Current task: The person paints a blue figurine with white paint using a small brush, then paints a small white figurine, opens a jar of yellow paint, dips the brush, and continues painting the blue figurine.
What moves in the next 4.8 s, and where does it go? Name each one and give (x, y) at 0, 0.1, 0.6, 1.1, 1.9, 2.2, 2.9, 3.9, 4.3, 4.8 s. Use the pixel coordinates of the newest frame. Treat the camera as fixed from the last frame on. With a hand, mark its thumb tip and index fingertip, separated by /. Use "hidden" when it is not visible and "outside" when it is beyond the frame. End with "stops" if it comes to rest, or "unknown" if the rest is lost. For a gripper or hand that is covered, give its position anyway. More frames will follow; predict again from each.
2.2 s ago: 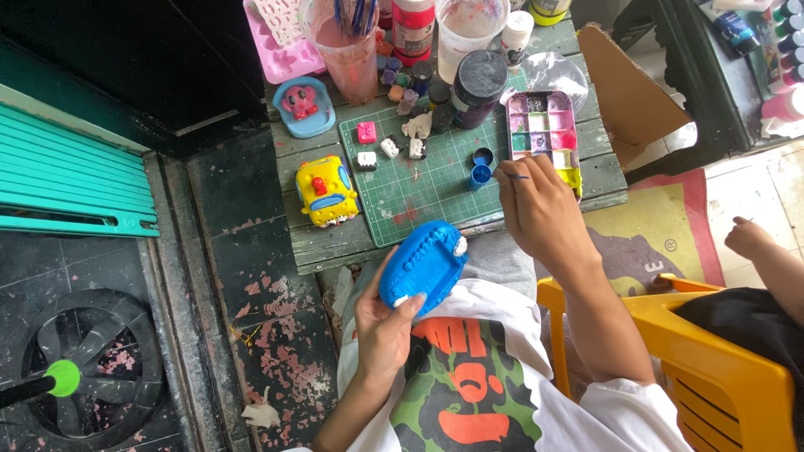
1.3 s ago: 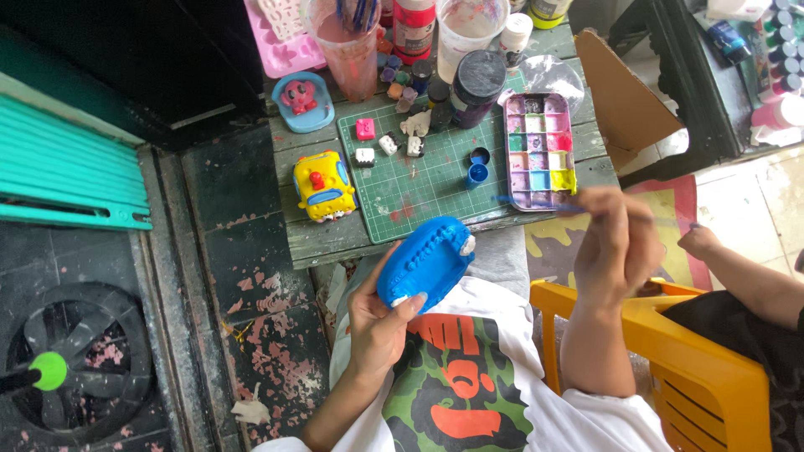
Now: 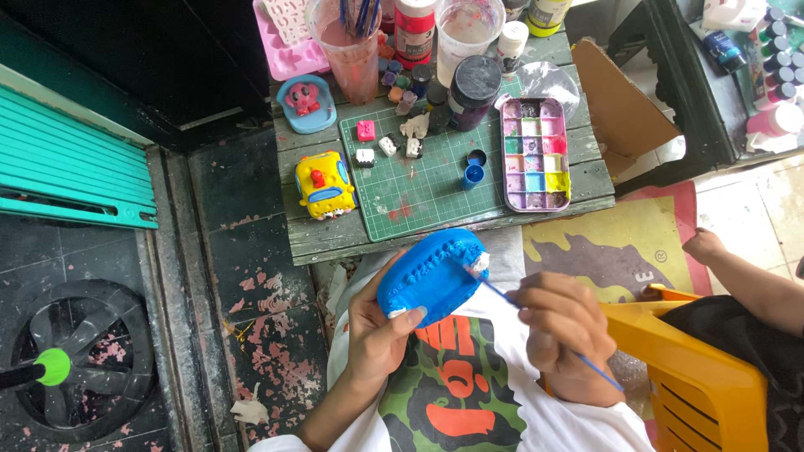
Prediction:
thin blue paintbrush: (548, 325) (556, 312) (545, 331) (539, 335) (532, 330) (523, 337) (532, 341) (545, 328) (547, 321) (541, 332)
left hand: (417, 316)/(408, 253) (416, 316)/(407, 252) (414, 317)/(408, 254) (413, 317)/(410, 253) (417, 317)/(408, 253) (418, 319)/(409, 257) (421, 323)/(406, 265) (426, 323)/(406, 268) stops
right hand: (537, 301)/(530, 305) (559, 308)/(550, 297) (534, 312)/(524, 309) (530, 312)/(518, 314) (530, 314)/(523, 308) (516, 319)/(505, 320) (522, 321)/(514, 322) (539, 314)/(530, 309) (543, 309)/(534, 303) (530, 311)/(530, 318)

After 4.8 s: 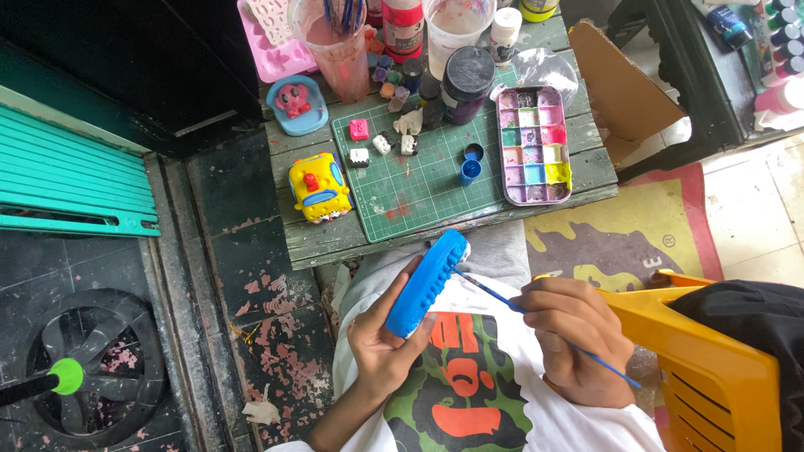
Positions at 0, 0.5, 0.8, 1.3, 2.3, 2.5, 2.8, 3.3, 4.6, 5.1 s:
thin blue paintbrush: (546, 329) (546, 339) (543, 339) (555, 335) (554, 350) (556, 347) (547, 354) (555, 343) (572, 322) (565, 321)
left hand: (430, 322)/(405, 272) (433, 318)/(413, 285) (434, 319)/(416, 288) (432, 318)/(413, 287) (431, 322)/(410, 288) (432, 321)/(409, 287) (431, 321)/(408, 287) (428, 325)/(399, 282) stops
right hand: (533, 308)/(535, 314) (544, 318)/(535, 316) (541, 315)/(536, 320) (544, 316)/(545, 314) (554, 327)/(545, 328) (550, 328)/(539, 328) (548, 336)/(535, 335) (547, 327)/(542, 329) (589, 332)/(567, 318) (573, 318)/(557, 311)

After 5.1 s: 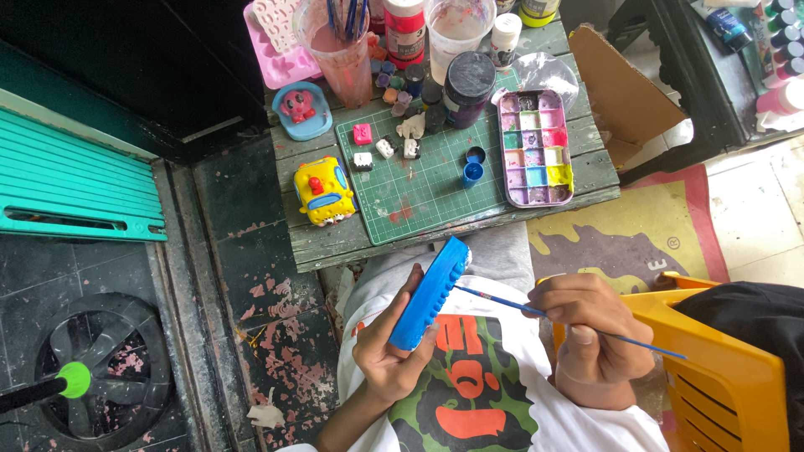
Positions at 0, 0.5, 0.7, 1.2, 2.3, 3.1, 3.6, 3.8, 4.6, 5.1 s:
thin blue paintbrush: (568, 321) (570, 325) (564, 337) (558, 346) (569, 329) (584, 317) (592, 323) (578, 325) (590, 322) (594, 316)
left hand: (429, 330)/(404, 289) (431, 330)/(407, 288) (431, 328)/(406, 289) (429, 328)/(405, 291) (421, 333)/(396, 292) (405, 340)/(405, 280) (405, 339)/(403, 279) (403, 338)/(403, 278) (409, 337)/(405, 280) (418, 329)/(404, 280)
right hand: (575, 319)/(560, 312) (573, 324)/(559, 313) (560, 334)/(549, 323) (551, 332)/(546, 329) (571, 328)/(560, 313) (582, 321)/(562, 306) (590, 325)/(568, 309) (572, 325)/(555, 311) (601, 321)/(579, 310) (595, 312)/(576, 300)

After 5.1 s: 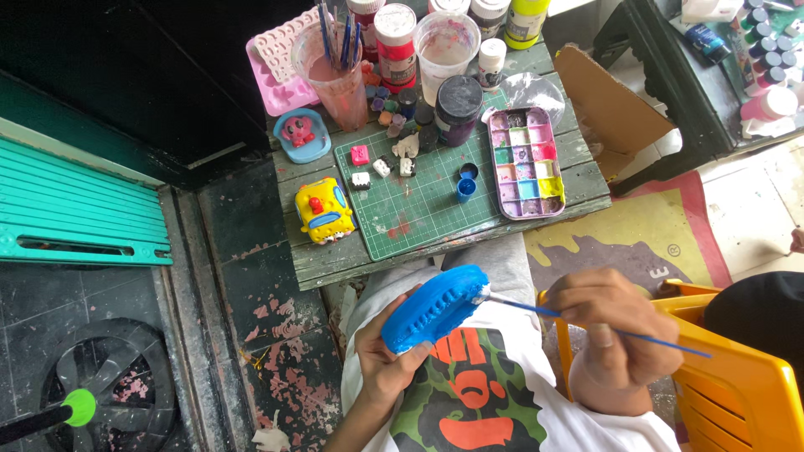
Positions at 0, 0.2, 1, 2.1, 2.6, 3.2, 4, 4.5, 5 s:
thin blue paintbrush: (592, 324) (584, 327) (565, 349) (560, 354) (542, 349) (535, 340) (543, 349) (541, 350) (522, 349)
right hand: (591, 320)/(573, 308) (578, 325)/(566, 311) (550, 326)/(547, 325) (548, 328)/(542, 326) (541, 325)/(528, 323) (530, 320)/(524, 317) (536, 322)/(529, 322) (538, 325)/(529, 325) (517, 327)/(509, 324)

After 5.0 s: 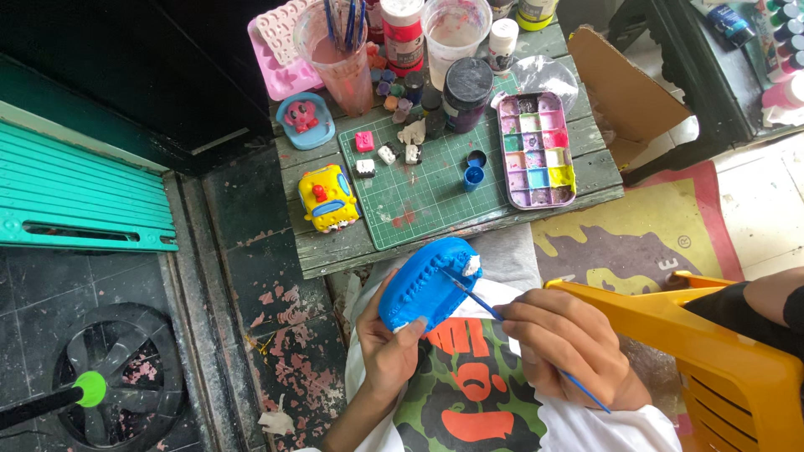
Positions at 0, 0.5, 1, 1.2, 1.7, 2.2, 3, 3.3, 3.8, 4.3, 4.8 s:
blue dish-shaped figurine: (430, 286) (429, 283) (440, 285) (438, 287) (441, 293) (448, 340) (450, 363) (457, 363) (459, 355) (477, 323) (458, 287)
thin blue paintbrush: (528, 342) (529, 340) (549, 341) (551, 318) (558, 310) (599, 329) (625, 329) (594, 314) (534, 264) (577, 267) (575, 359)
left hand: (418, 325)/(399, 274) (417, 322)/(399, 269) (410, 312)/(413, 258) (409, 312)/(414, 259) (405, 316)/(412, 268) (402, 338)/(432, 295) (398, 332)/(453, 313) (414, 333)/(461, 327) (416, 335)/(462, 318) (436, 328)/(471, 286) (456, 326)/(444, 264)
right hand: (523, 319)/(515, 316) (525, 316)/(518, 313) (528, 306)/(521, 301) (544, 295)/(536, 289) (557, 291)/(548, 287) (598, 325)/(578, 314) (643, 328)/(609, 317) (600, 315)/(574, 315) (525, 263)/(510, 269) (637, 254)/(609, 253) (570, 335)/(564, 332)

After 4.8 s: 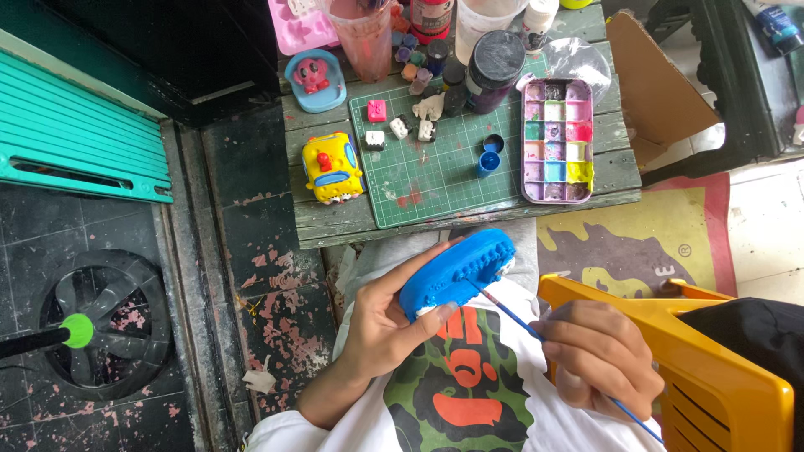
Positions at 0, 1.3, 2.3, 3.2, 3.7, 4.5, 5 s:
blue dish-shaped figurine: (456, 274) (462, 261) (454, 231) (424, 224) (437, 221) stops
thin blue paintbrush: (564, 359) (613, 298) (561, 226) (505, 215) hidden hidden hidden
left hand: (448, 312)/(444, 249) (416, 258)/(435, 238) (408, 237)/(428, 221) (405, 265)/(406, 219) (386, 249)/(413, 214) (367, 265)/(404, 207) (380, 262)/(409, 211)
right hand: (562, 334)/(557, 331) (633, 315)/(617, 298) (577, 262)/(572, 230) (510, 245)/(506, 214) (533, 20)/(540, 18) unknown

